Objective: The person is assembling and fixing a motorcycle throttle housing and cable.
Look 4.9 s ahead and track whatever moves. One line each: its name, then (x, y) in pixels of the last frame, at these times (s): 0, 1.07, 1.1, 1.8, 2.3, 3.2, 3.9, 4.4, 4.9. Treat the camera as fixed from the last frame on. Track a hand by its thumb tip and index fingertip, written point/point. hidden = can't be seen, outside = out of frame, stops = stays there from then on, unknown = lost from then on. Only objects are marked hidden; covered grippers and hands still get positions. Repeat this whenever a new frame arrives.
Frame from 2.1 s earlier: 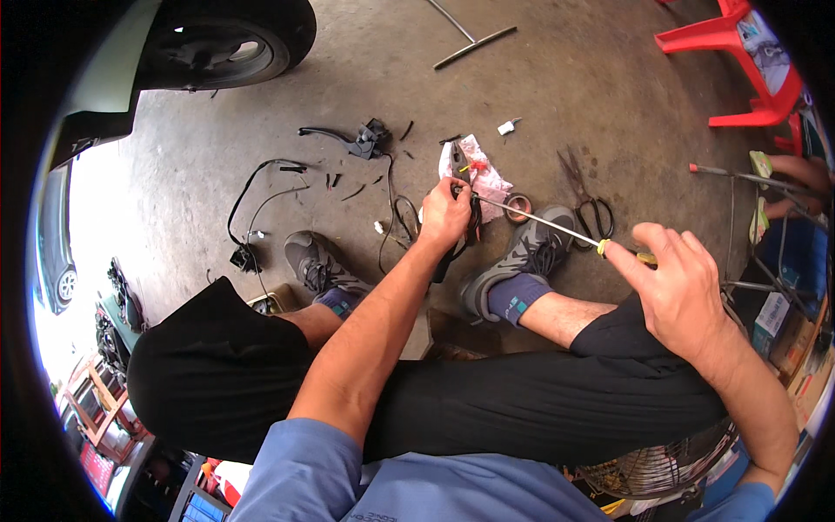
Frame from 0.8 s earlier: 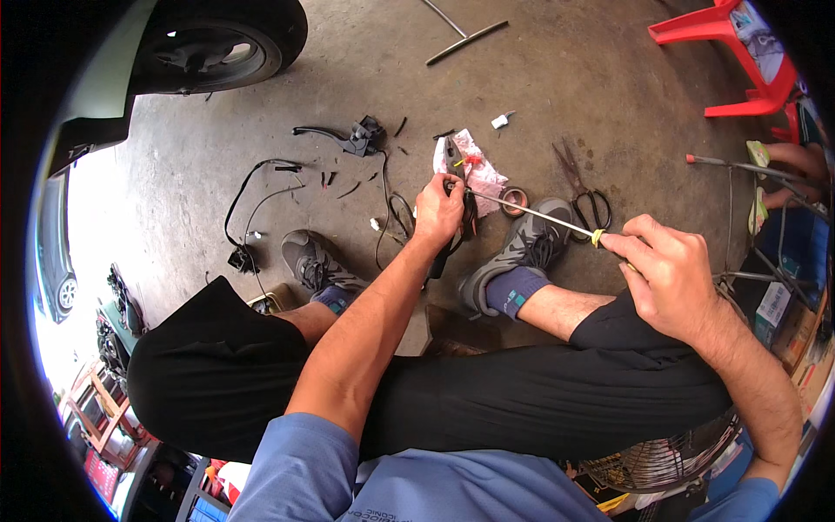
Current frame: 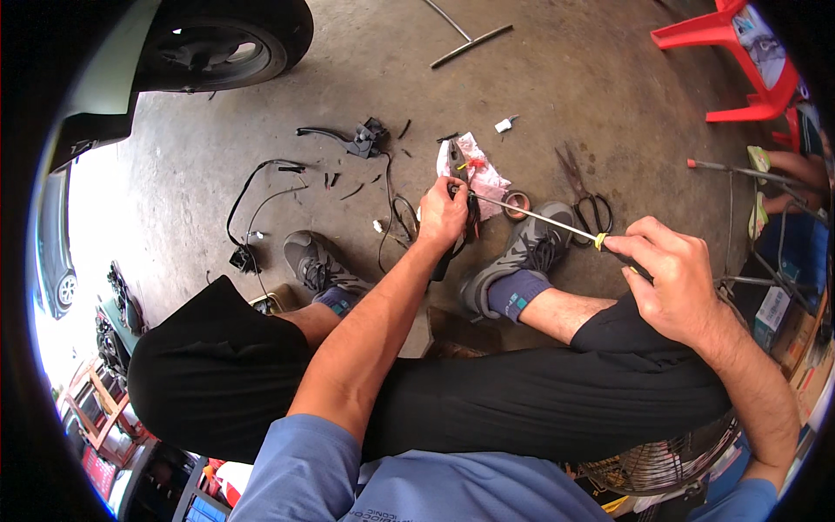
long screwdriver with black and yellow handle: (571, 231) (567, 231) (566, 231) (563, 231) (549, 240) (550, 241) (574, 234) stops
left hand: (467, 186)/(460, 188) (464, 190)/(462, 189) (464, 190)/(461, 189) (462, 191)/(457, 191) (453, 193)/(448, 192) (453, 196)/(450, 195) (458, 181)/(453, 181) stops
right hand: (636, 270)/(620, 246) (640, 274)/(627, 247) (639, 275)/(627, 248) (628, 281)/(624, 249) (614, 284)/(610, 257) (615, 283)/(610, 259) (639, 275)/(637, 250) stops

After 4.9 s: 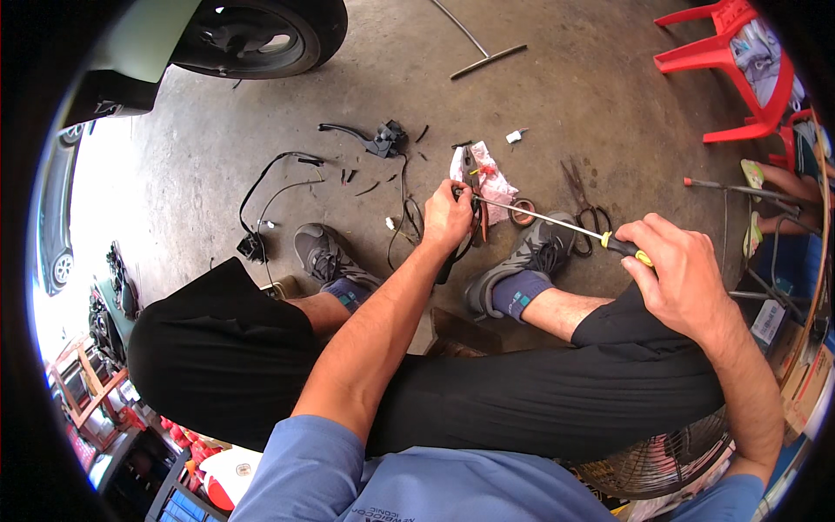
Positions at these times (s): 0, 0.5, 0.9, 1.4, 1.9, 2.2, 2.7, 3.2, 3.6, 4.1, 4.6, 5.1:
long screwdriver with black and yellow handle: (577, 228) (568, 228) (568, 228) (570, 229) (571, 223) (605, 180) (603, 165) (600, 176) (604, 112) (343, 149) (389, 169) (477, 137)
black throttle grip with housing and cable: (455, 235) (447, 235) (445, 235) (446, 236) (448, 231) (436, 206) (357, 174) (117, 236) (115, 209) (113, 206) (110, 216) (110, 217)
left hand: (467, 190)/(460, 189) (458, 186)/(451, 186) (458, 186)/(451, 188) (460, 188)/(453, 189) (460, 182)/(453, 182) (437, 158)/(441, 158) (318, 81)/(371, 92) unknown
right hand: (633, 266)/(630, 241) (624, 267)/(620, 242) (626, 264)/(622, 242) (627, 264)/(624, 242) (635, 255)/(629, 232) (660, 220)/(657, 200) (655, 202)/(652, 180) (651, 204)/(645, 192) (651, 194)/(637, 170) (348, 218)/(341, 193) (363, 210)/(360, 211) (458, 148)/(449, 149)

